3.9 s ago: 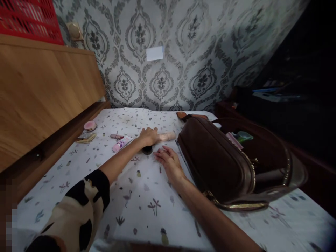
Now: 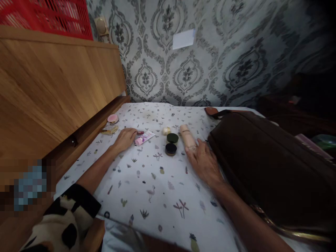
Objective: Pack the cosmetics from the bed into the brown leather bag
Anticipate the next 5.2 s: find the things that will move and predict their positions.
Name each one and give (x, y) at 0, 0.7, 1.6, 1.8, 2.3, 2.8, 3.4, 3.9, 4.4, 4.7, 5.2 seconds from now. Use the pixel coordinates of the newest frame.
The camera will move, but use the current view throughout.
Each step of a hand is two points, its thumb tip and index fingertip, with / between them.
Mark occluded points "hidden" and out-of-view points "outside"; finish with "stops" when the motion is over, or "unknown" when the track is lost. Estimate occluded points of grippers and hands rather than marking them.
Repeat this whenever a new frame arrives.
round powder jar with pink lid: (113, 119) (113, 119) (113, 119) (113, 119) (113, 119) (113, 119) (113, 119) (113, 119) (115, 119) (116, 120) (122, 122)
gold rectangular compact: (110, 130) (110, 130) (122, 132) (125, 133) (124, 133) (126, 132) (117, 135) (105, 137) stops
small pink lipstick: (139, 132) (117, 139) hidden hidden hidden (90, 143) stops
left hand: (137, 132)/(138, 132) (117, 141)/(117, 142) unknown

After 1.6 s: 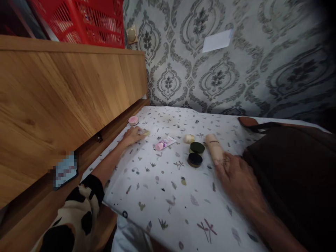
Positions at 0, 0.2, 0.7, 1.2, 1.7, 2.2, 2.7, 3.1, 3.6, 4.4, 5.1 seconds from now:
round powder jar with pink lid: (133, 120) (133, 120) (133, 120) (133, 120) (133, 120) (133, 120) (136, 121) (136, 123) (141, 125) (150, 129) (148, 138)
gold rectangular compact: (142, 135) (144, 136) (143, 136) (146, 136) (138, 137) (127, 138) stops

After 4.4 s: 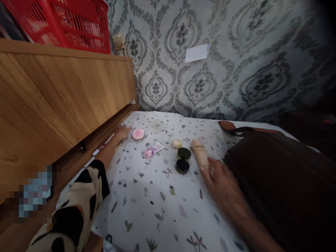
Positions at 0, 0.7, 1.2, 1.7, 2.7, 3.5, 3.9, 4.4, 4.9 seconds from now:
round powder jar with pink lid: (139, 134) (136, 145) (139, 148) (143, 150) (140, 153) (148, 162) (155, 173) (183, 173) (181, 179)
small lilac tube with pink cap: (153, 150) (153, 150) (154, 151) (171, 154) stops
left hand: (132, 127)/(128, 128) (141, 144)/(138, 145) (148, 157)/(151, 147) (147, 149)/(146, 141) (144, 148)/(143, 143) (150, 170)/(153, 158) (156, 187)/(164, 168) (203, 202)/(190, 158) (193, 208)/(189, 163)
right hand: (203, 166)/(207, 160) (202, 167)/(206, 160) (203, 166)/(205, 160) (202, 166)/(205, 160) (202, 166)/(205, 160) (198, 169)/(196, 159) (177, 182)/(171, 175) (198, 167)/(177, 165) (189, 188)/(177, 163)

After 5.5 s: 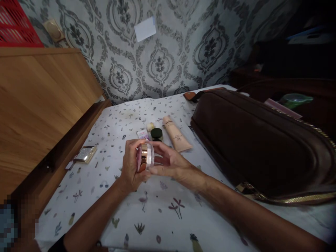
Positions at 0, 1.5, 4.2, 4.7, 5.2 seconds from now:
round powder jar with pink lid: (145, 157) (148, 162) hidden (315, 179) hidden
left hand: (149, 177)/(145, 140) (161, 180)/(152, 144) unknown
right hand: (149, 168)/(144, 146) (153, 148)/(142, 158) unknown

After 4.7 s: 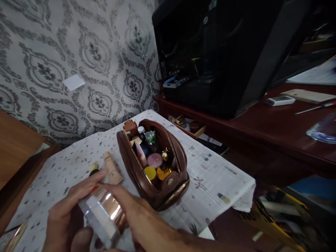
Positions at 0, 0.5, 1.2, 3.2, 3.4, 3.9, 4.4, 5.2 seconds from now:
round powder jar with pink lid: (104, 213) (200, 160) (152, 140) hidden hidden hidden hidden hidden
left hand: (91, 216)/(95, 183) (139, 155)/(146, 144) (130, 155)/(137, 148) (131, 156)/(139, 147) (133, 155)/(141, 148) (134, 153)/(143, 146) (128, 155)/(137, 148) (130, 152)/(134, 138)
right hand: outside/(90, 186) (208, 155)/(192, 150) (150, 134)/(162, 142) unknown

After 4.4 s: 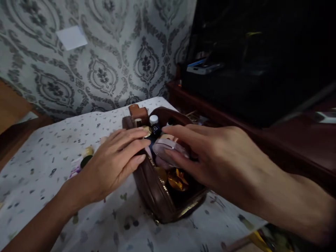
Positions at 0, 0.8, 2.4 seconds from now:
left hand: (141, 154)/(152, 144) (144, 149)/(150, 130) (79, 149)/(76, 152)

